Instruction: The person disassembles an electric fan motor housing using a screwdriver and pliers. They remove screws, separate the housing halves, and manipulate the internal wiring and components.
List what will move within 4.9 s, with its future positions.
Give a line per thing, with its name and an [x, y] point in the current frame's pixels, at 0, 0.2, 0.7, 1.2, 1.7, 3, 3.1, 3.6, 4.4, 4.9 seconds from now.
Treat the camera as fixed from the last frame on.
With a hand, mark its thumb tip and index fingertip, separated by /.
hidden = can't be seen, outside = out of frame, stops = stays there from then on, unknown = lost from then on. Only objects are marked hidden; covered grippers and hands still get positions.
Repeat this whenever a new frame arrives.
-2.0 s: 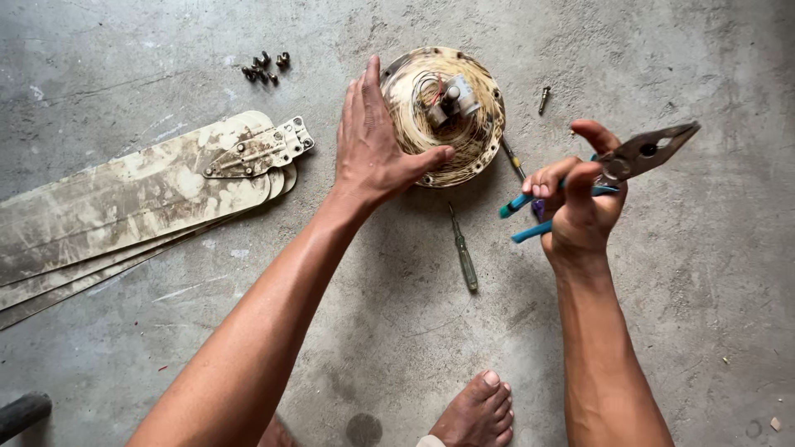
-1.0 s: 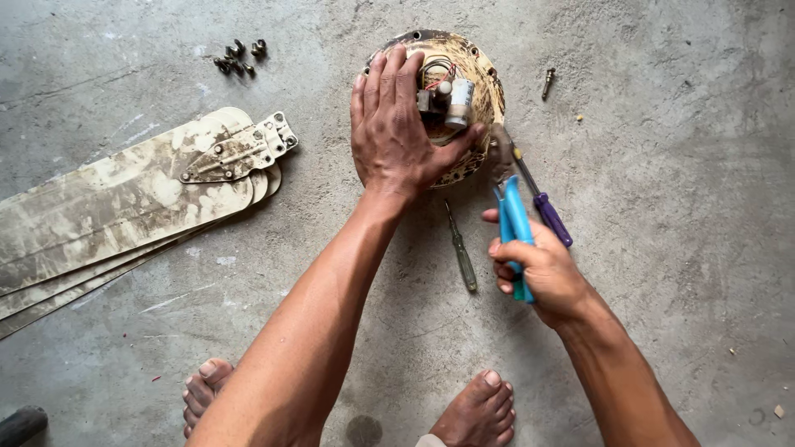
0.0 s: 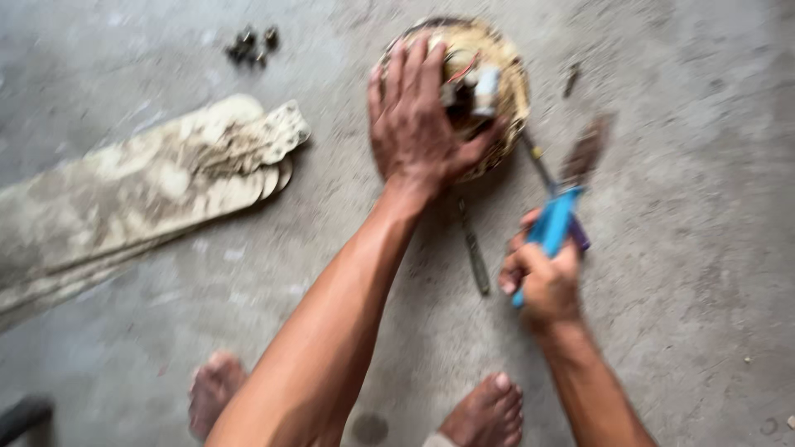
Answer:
round cream fan motor housing: [457, 97] [458, 91] [453, 95] [448, 90] [461, 84] [458, 85] [461, 85] [461, 85] [452, 84] [446, 81]
blue-handled pliers: [562, 205] [582, 190] [529, 192] [528, 145] [535, 136] [763, 74] [618, 123] [593, 168] [536, 221] [537, 211]
purple-handled screwdriver: [550, 186] [550, 186] [550, 186] [550, 186] [550, 186] [550, 186] [550, 186] [550, 186] [550, 186] [570, 188]
left hand: [507, 120]/[434, 37] [508, 117]/[427, 35] [474, 142]/outside [482, 141]/[430, 10] [485, 138]/[435, 12] [476, 144]/[409, 17] [479, 144]/[412, 16] [479, 139]/[414, 16] [387, 102]/[356, 80] [409, 131]/[367, 99]
right hand: [517, 248]/[522, 215] [543, 240]/[549, 198] [521, 225]/[513, 188] [507, 195]/[504, 165] [518, 186]/[517, 156] [614, 153]/[641, 96] [562, 163]/[577, 122] [573, 199]/[545, 200] [525, 239]/[514, 247] [516, 252]/[565, 227]

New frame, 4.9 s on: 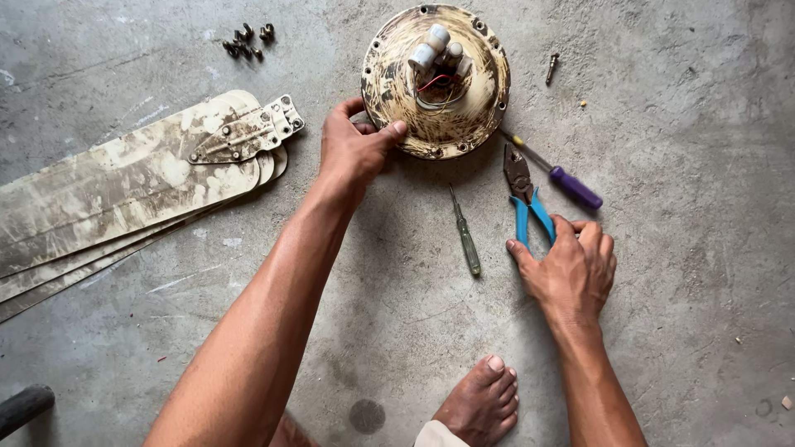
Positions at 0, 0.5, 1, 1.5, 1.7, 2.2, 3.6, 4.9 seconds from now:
round cream fan motor housing: [436, 82] [439, 79] [456, 108] [454, 95] [447, 89] [428, 115] [429, 103] [425, 79]
purple-handled screwdriver: [551, 170] [625, 186] stops
left hand: [403, 129]/[364, 102] [399, 123]/[371, 85] [398, 117]/[404, 92] [393, 109]/[389, 85] [384, 115]/[377, 88] [372, 143]/[355, 101] [402, 105]/[388, 55] [382, 34]/[382, 19]
right hand: [510, 244]/[556, 219] [493, 34]/[486, 37] [513, 110]/[526, 85] [518, 100]/[528, 74] [516, 100]/[521, 76] [484, 115]/[489, 88] [436, 119]/[461, 65] [479, 115]/[489, 65]

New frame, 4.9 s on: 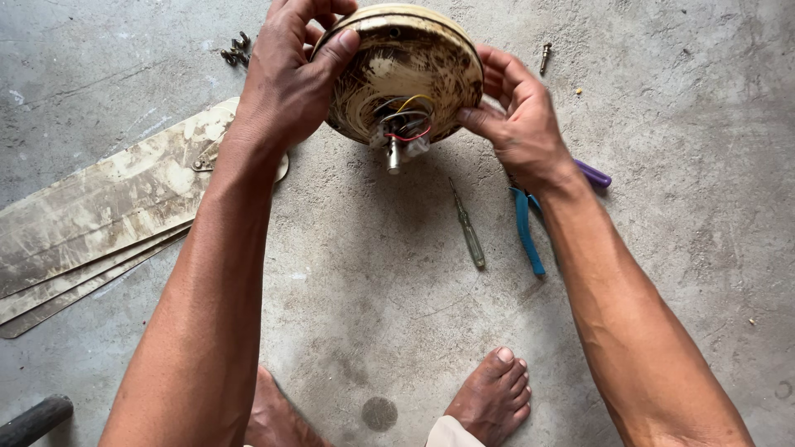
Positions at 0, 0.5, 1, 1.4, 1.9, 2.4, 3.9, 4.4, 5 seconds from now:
round cream fan motor housing: [401, 77] [409, 94] [394, 115] [403, 111] [402, 112] [406, 110] [428, 97] [388, 80] [397, 110]
left hand: [354, 36]/[353, 21] [325, 74]/[334, 67] [385, 82]/[382, 68] [398, 76]/[398, 58] [398, 74]/[396, 56] [401, 79]/[397, 58] [396, 78]/[401, 48] [342, 19]/[342, 29] [355, 55]/[343, 64]
right hand: [457, 109]/[465, 59] [477, 93]/[469, 70] [432, 112]/[421, 77] [441, 114]/[432, 73] [440, 114]/[432, 72] [438, 128]/[443, 80] [478, 107]/[482, 74] [477, 73]/[467, 51] [533, 96]/[515, 117]

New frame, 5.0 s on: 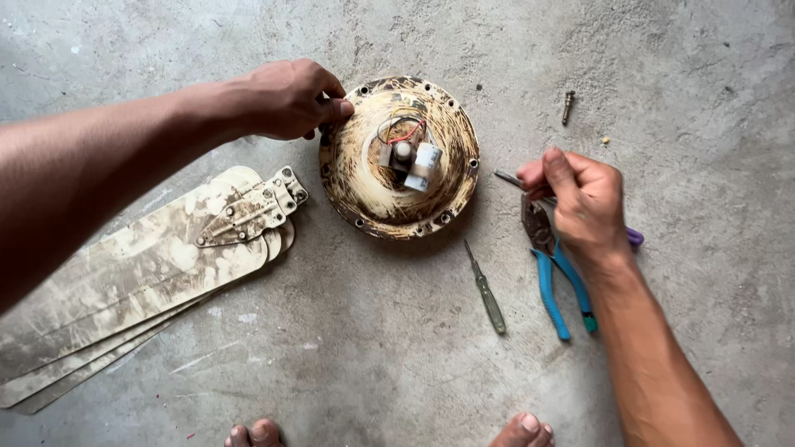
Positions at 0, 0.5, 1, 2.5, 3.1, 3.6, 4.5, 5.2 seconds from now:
round cream fan motor housing: [400, 158] [408, 154] [408, 131] [414, 140] [455, 163] [417, 127] [431, 122] [449, 129]
blue-handled pliers: [551, 264] [551, 264] [553, 270] [499, 183] [558, 222] [457, 206] [439, 198] [386, 189]
left hand: [353, 107]/[342, 111] [344, 152]/[344, 99] [366, 214]/[373, 50] [379, 233]/[359, 69] [409, 253]/[403, 100] [417, 194]/[395, 76] [423, 163]/[430, 77] [424, 160]/[435, 87]
right hand: [547, 151]/[527, 170] [623, 330]/[621, 284] [548, 285]/[568, 256] [488, 180]/[487, 168] [550, 226]/[552, 176] [458, 226]/[456, 178] [441, 249]/[452, 191] [397, 262]/[407, 208]

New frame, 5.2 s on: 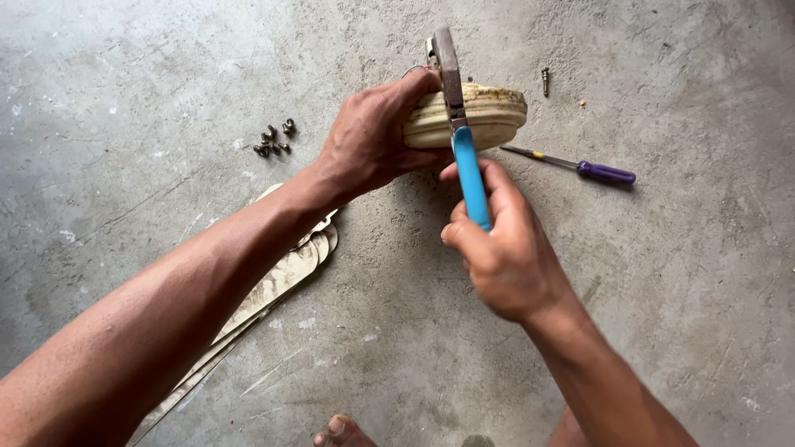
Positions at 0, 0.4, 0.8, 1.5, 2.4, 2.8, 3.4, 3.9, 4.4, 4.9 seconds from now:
round cream fan motor housing: [465, 118] [457, 118] [467, 115] [489, 120] [496, 116] [499, 116] [461, 132] [476, 136] [485, 130] [496, 131]
blue-handled pliers: [462, 143] [512, 160] [521, 130] [548, 120] [555, 136] [569, 147] [520, 139] [516, 154] [499, 157] [558, 150]
left hand: [446, 150]/[449, 85] [453, 154]/[452, 87] [457, 147]/[454, 51] [480, 150]/[481, 58] [474, 150]/[495, 72] [477, 151]/[498, 70] [443, 159]/[465, 87] [470, 168]/[463, 56] [475, 171]/[485, 95] [471, 166]/[487, 93]
right hand: [456, 226]/[453, 180] [488, 219]/[482, 178] [489, 192]/[519, 121] [514, 183]/[544, 102] [525, 205]/[520, 158] [543, 197]/[542, 155] [494, 201]/[500, 150] [497, 211]/[500, 176] [478, 231]/[477, 186] [529, 209]/[536, 165]

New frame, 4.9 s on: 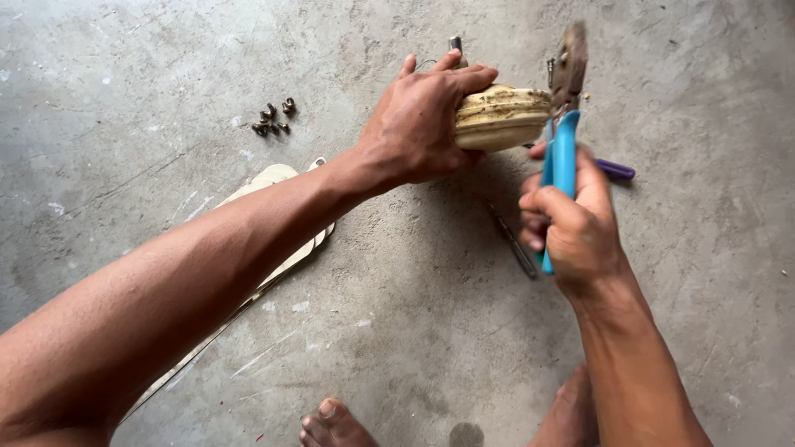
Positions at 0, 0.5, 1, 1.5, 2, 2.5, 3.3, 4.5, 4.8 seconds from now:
round cream fan motor housing: [499, 118] [499, 119] [482, 129] [435, 115] [448, 114] [460, 118] [468, 122] [476, 128] [481, 129]
blue-handled pliers: [563, 139] [591, 131] [576, 129] [515, 135] [504, 140] [537, 143] [550, 124] [528, 142] [519, 149]
left hand: [473, 154]/[492, 78] [477, 162]/[492, 50] [446, 168]/[435, 102] [404, 149]/[383, 76] [419, 155]/[403, 84] [423, 163]/[415, 83] [431, 156]/[433, 82] [459, 160]/[461, 94] [457, 159]/[463, 95]
right hand: [532, 199]/[539, 154] [541, 179]/[561, 139] [534, 168]/[549, 139] [490, 166]/[484, 143] [473, 184]/[458, 164] [527, 175]/[509, 159] [520, 164]/[519, 152] [498, 187]/[495, 166] [509, 188]/[499, 170]

